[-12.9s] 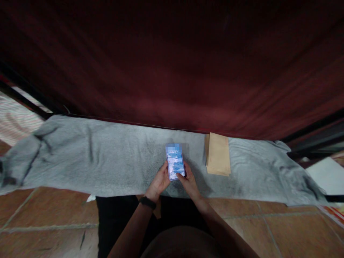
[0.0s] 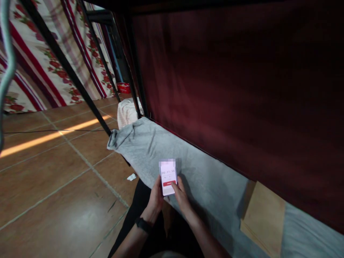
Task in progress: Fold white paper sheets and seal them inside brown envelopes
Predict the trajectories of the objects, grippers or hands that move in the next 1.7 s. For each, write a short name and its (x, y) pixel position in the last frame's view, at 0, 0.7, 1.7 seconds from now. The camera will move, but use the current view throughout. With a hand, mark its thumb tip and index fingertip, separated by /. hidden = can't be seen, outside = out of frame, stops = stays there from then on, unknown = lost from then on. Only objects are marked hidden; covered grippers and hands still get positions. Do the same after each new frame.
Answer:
smartphone with lit screen: (168, 178) (165, 180) (176, 173)
left hand: (162, 177)/(167, 174) (158, 179)/(162, 175) (168, 170)/(173, 169)
right hand: (172, 183)/(172, 177) (168, 185)/(168, 180) (179, 179)/(179, 174)

